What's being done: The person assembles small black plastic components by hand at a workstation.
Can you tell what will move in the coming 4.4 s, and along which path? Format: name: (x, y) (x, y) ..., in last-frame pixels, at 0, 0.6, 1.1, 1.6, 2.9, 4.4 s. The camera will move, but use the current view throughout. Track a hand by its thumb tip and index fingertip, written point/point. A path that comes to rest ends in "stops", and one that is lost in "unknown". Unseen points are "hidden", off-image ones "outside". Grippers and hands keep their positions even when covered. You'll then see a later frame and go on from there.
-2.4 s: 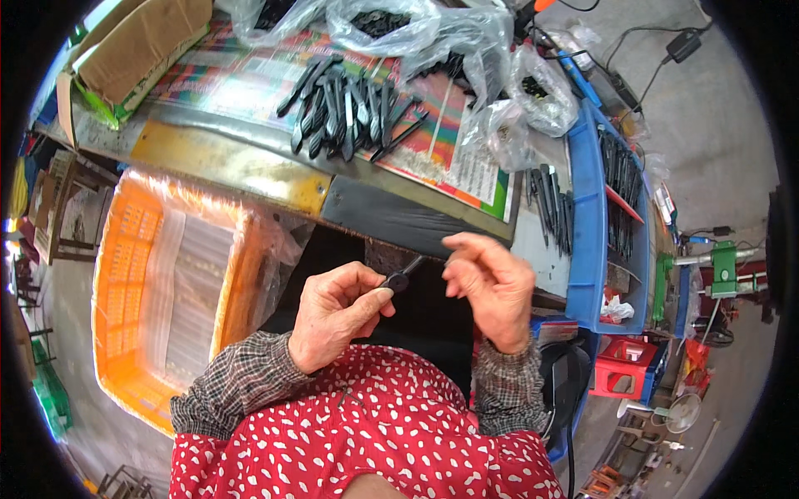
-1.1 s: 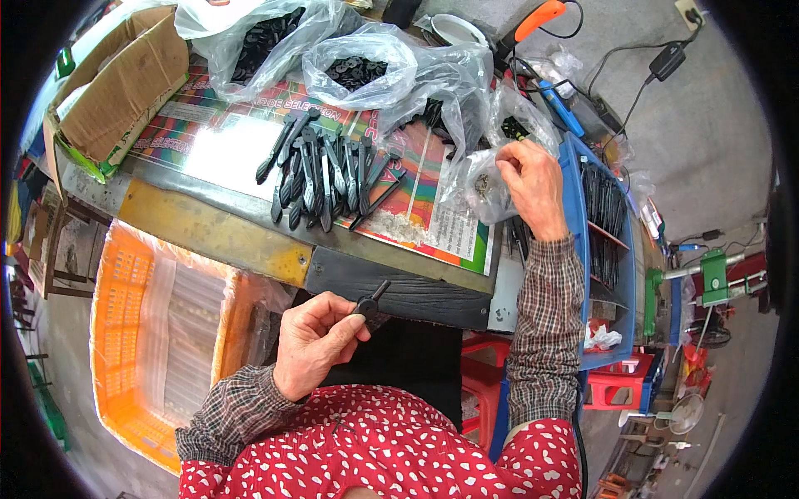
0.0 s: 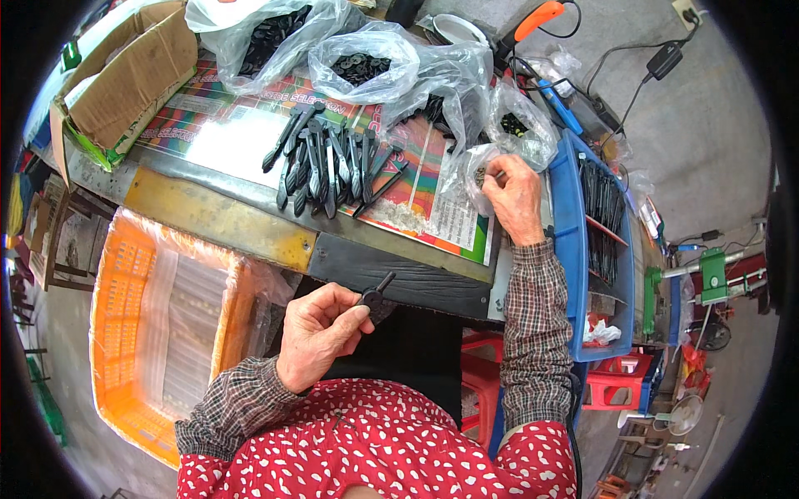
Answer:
black plastic assembly with round hub and stem: (372, 298) (377, 299) (382, 312) (382, 314) (394, 318) (394, 330)
tiny metal screw: hidden (449, 255) (389, 323) hidden hidden (394, 331)
left hand: (363, 309)/(364, 310) (367, 312)/(368, 310) (371, 326)/(374, 323) (373, 332)/(372, 324) (387, 336)/(388, 336) (382, 343)/(385, 345)
right hand: (489, 179)/(491, 175) (457, 262)/(460, 254) (392, 329)/(399, 317) (388, 329)/(399, 321) (396, 323)/(393, 311) (399, 328)/(391, 309)

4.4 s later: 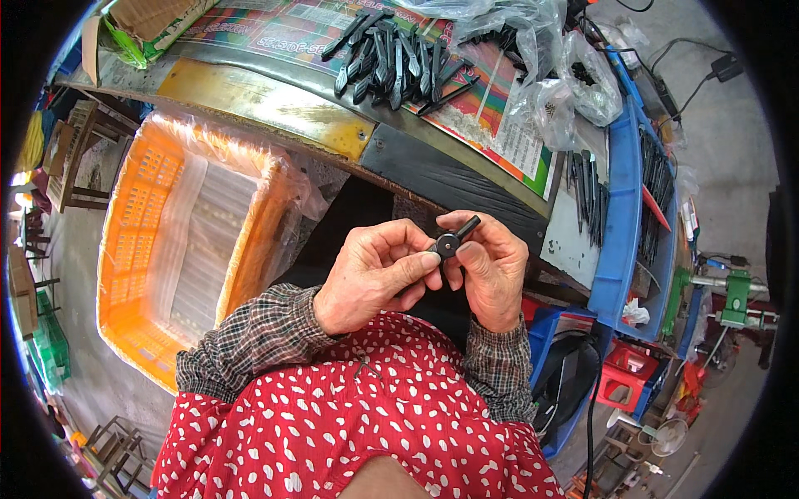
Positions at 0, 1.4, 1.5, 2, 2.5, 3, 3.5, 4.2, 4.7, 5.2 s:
black plastic assembly with round hub and stem: (447, 245) (448, 259) (445, 251) (444, 247) (445, 250) (452, 241) (446, 207) (445, 201) (441, 198) (450, 221)
left hand: (432, 257)/(434, 261) (433, 269)/(434, 272) (434, 264)/(435, 268) (429, 262)/(428, 264) (432, 263)/(435, 253) (434, 262)/(441, 236) (429, 225)/(435, 209) (429, 215)/(435, 198) (426, 210)/(429, 197) (431, 231)/(437, 222)
right hand: (454, 242)/(446, 221) (464, 236)/(452, 239) (460, 232)/(450, 234) (443, 247)/(444, 228) (461, 234)/(456, 225) (473, 224)/(474, 222) (600, 87)/(600, 86) (574, 69)/(576, 70) (564, 120)/(567, 114) (486, 237)/(498, 216)

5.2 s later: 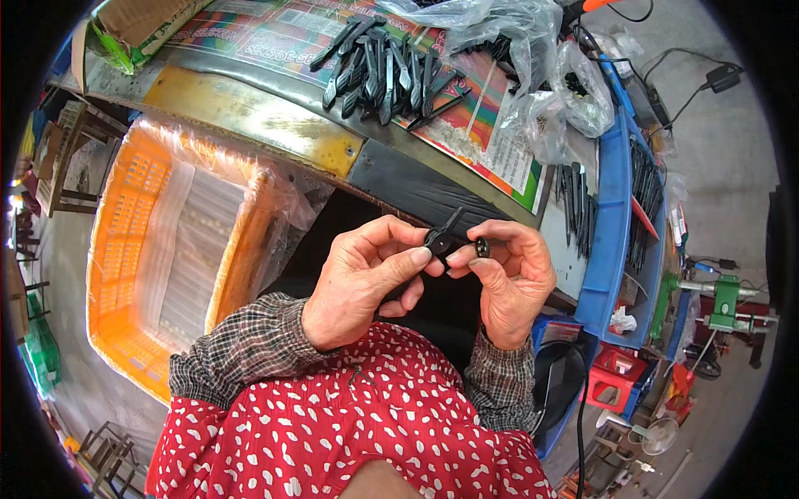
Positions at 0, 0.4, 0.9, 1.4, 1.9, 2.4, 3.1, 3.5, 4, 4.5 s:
black plastic assembly with round hub and stem: (439, 242) (449, 252) (457, 253) (457, 254) (448, 248) (444, 249) (440, 250) stops
small black knob with yellow center: (482, 248) (471, 264) (466, 260) (465, 260) (455, 255) (451, 254) (447, 254) stops
left hand: (420, 253)/(425, 243) (433, 264)/(441, 255) (441, 273)/(451, 260) (436, 277)/(446, 257) (428, 270)/(439, 250) (427, 268)/(440, 252) (423, 270)/(437, 251) (421, 262)/(435, 244) stops
right hand: (474, 258)/(487, 237) (455, 279)/(475, 250) (448, 271)/(481, 246) (445, 270)/(479, 252) (440, 268)/(467, 246) (439, 264)/(465, 245) (435, 260)/(461, 243) (435, 247)/(459, 238) (433, 243)/(459, 240) (429, 258)/(460, 238)

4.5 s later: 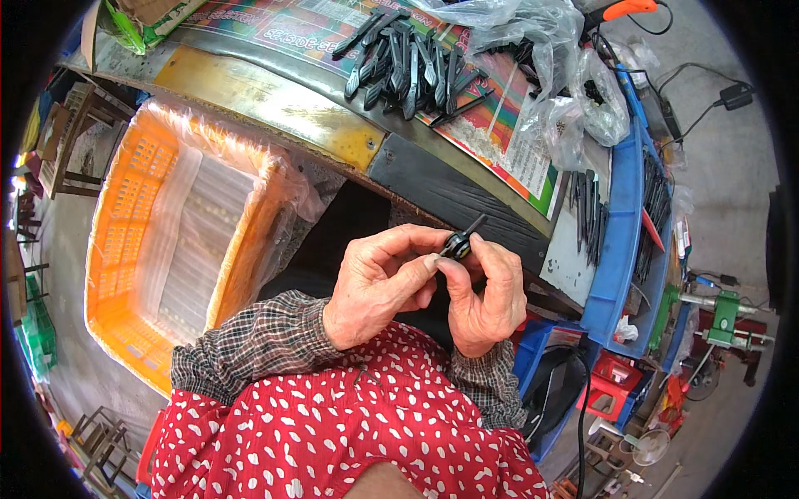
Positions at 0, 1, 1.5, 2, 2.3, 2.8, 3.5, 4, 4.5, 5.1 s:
right hand: (446, 257)/(479, 238) (444, 237)/(477, 238) (437, 243)/(484, 233) (442, 257)/(477, 237) (442, 252)/(477, 238) (436, 240)/(476, 235) (438, 252)/(470, 228) stops

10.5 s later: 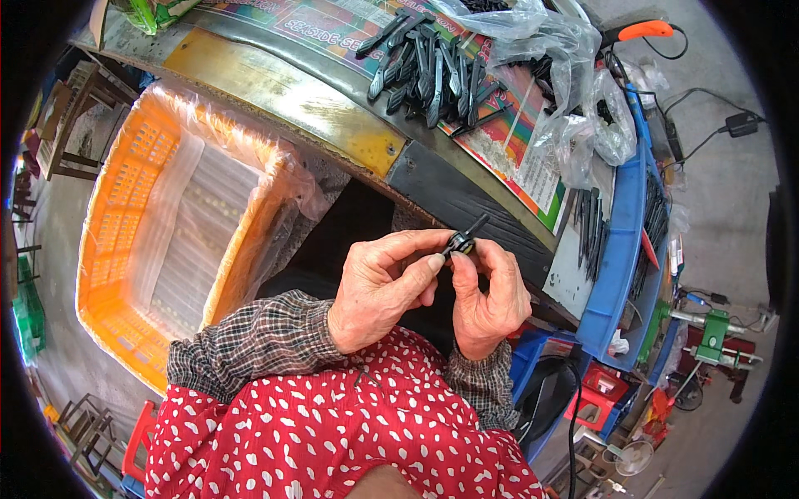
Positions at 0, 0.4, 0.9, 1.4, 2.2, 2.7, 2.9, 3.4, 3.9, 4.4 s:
right hand: (452, 252)/(482, 237) (454, 243)/(477, 242) (452, 254)/(489, 247) (451, 264)/(486, 247) (449, 247)/(484, 248) (441, 257)/(485, 243) (444, 258)/(484, 244) (440, 251)/(485, 246) (467, 266)/(535, 230) (455, 257)/(515, 214)

